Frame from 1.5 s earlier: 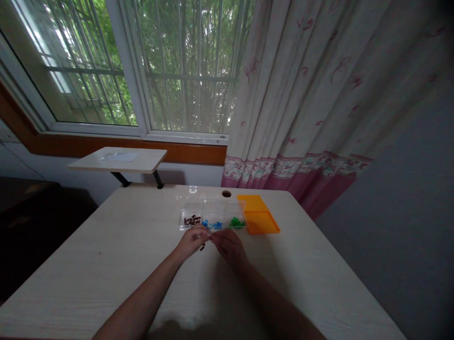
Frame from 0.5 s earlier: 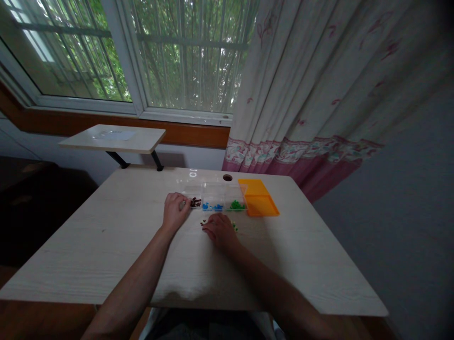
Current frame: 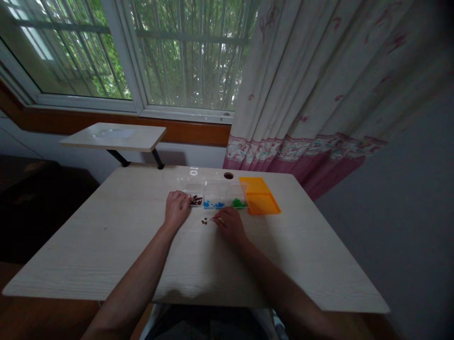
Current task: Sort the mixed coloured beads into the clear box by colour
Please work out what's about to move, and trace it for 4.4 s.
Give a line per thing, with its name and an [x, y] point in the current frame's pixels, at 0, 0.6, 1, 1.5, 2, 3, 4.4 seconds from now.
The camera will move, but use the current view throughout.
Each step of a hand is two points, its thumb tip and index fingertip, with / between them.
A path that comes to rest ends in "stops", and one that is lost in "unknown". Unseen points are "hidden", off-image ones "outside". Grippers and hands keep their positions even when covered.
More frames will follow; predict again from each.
left hand: [190, 197]/[192, 200] [211, 215]/[209, 222] [197, 201]/[195, 204] [193, 198]/[193, 200] [210, 215]/[208, 222] [192, 199]/[191, 200] [195, 200]/[195, 201]
right hand: [213, 219]/[214, 219] [212, 219]/[211, 218] [205, 228]/[208, 221] [207, 225]/[209, 223] [212, 217]/[212, 217] [209, 223]/[207, 221] [204, 226]/[206, 223]

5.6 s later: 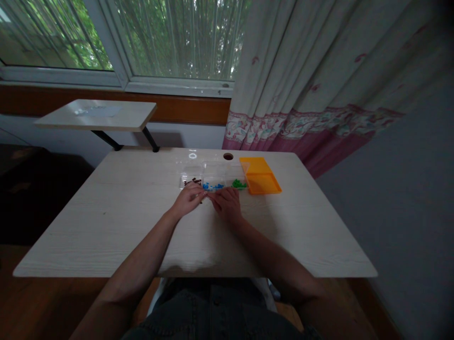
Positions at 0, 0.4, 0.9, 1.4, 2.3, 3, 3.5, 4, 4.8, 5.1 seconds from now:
dark brown bead: [201, 203] [201, 203] [204, 203] [205, 194] [192, 182] hidden hidden hidden hidden hidden
left hand: [207, 193]/[207, 197] [196, 183]/[196, 185] [186, 179]/[186, 182] [205, 193]/[205, 195] [192, 181]/[193, 183] [189, 180]/[190, 180] [216, 204]/[219, 199] [220, 208]/[221, 206] [217, 206]/[218, 202] [217, 206]/[216, 205]
right hand: [211, 198]/[208, 196] [205, 205]/[203, 201] [205, 204]/[205, 204] [209, 199]/[208, 199] [204, 206]/[202, 199] [212, 201]/[210, 201] [244, 178]/[242, 178] [260, 177]/[259, 179] [232, 197]/[229, 196] [231, 208]/[227, 206]

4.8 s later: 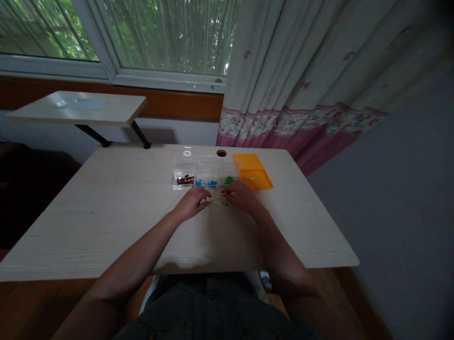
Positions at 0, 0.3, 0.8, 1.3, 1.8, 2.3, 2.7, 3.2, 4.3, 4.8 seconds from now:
left hand: [210, 203]/[211, 198] [209, 202]/[209, 201] [210, 200]/[207, 201] [205, 190]/[203, 195] [205, 190]/[204, 196] [209, 196]/[212, 196] [213, 207]/[215, 203] [212, 204]/[212, 200] [203, 189]/[202, 193] [205, 192]/[204, 197]
right hand: [224, 193]/[222, 193] [224, 204]/[220, 202] [223, 198]/[221, 199] [250, 177]/[249, 178] [208, 197]/[206, 193] [223, 184]/[221, 184] [256, 175]/[255, 174] [228, 197]/[225, 192] [254, 174]/[251, 176] [208, 198]/[205, 194]

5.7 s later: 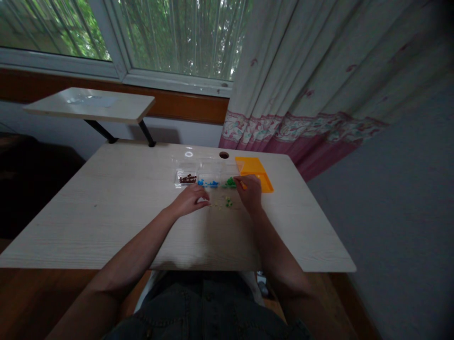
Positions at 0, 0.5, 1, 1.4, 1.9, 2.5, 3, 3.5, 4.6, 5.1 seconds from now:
left hand: [210, 204]/[208, 201] [208, 204]/[207, 200] [206, 204]/[207, 200] [208, 202]/[207, 201] [208, 198]/[208, 199] [202, 183]/[201, 186] [207, 187]/[206, 191] [208, 188]/[208, 192] [211, 205]/[211, 205] [208, 191]/[206, 195]
right hand: [234, 179]/[233, 179] [256, 179]/[255, 180] [231, 187]/[229, 187] [219, 205]/[216, 204] [221, 194]/[220, 195] [253, 180]/[251, 181] [210, 194]/[208, 189] [212, 193]/[207, 190] [250, 175]/[251, 172] [212, 195]/[209, 190]

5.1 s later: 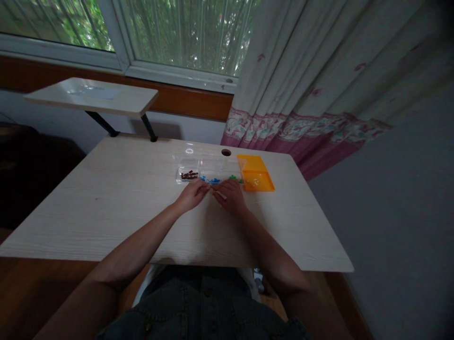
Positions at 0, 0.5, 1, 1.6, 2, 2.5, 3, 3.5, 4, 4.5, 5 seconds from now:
left hand: [209, 188]/[207, 192] [210, 188]/[210, 193] [217, 207]/[221, 201] [214, 197]/[211, 197] [211, 189]/[208, 194] [213, 195]/[215, 197] [217, 206]/[221, 202] [218, 206]/[216, 205] [209, 184]/[208, 190] [210, 186]/[210, 194] [217, 200]/[221, 195]
right hand: [213, 192]/[210, 187] [213, 191]/[212, 190] [258, 174]/[256, 176] [223, 187]/[220, 184] [213, 194]/[211, 193] [237, 177]/[236, 177] [256, 176]/[255, 177] [236, 178]/[234, 179] [213, 192]/[209, 187] [215, 189]/[212, 189] [255, 175]/[257, 179]

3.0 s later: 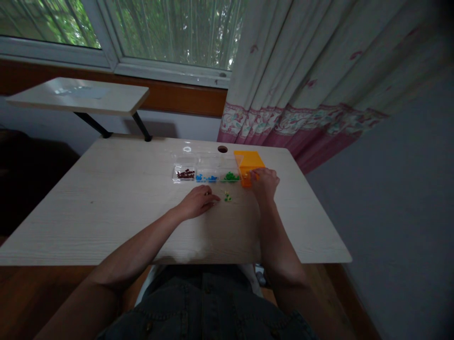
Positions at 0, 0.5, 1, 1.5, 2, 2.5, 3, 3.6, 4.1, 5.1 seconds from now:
small green beads: [228, 197] [228, 197] [228, 197] [228, 197] [228, 197] [227, 198] [212, 200] [212, 198] stops
left hand: [215, 204]/[219, 200] [216, 203]/[214, 203] [205, 182]/[206, 188] [207, 184]/[208, 192] [214, 198]/[219, 193] [213, 199]/[219, 190] [208, 192]/[214, 187] [213, 202]/[212, 195] [213, 197]/[214, 194] [211, 201]/[214, 197]
right hand: [253, 172]/[253, 173] [233, 175]/[231, 175] [210, 190]/[206, 185] [212, 187]/[209, 187] [253, 171]/[254, 174] [229, 200]/[224, 191] [222, 195]/[214, 192] [226, 188]/[221, 188] [228, 185]/[220, 185] [217, 201]/[216, 198]

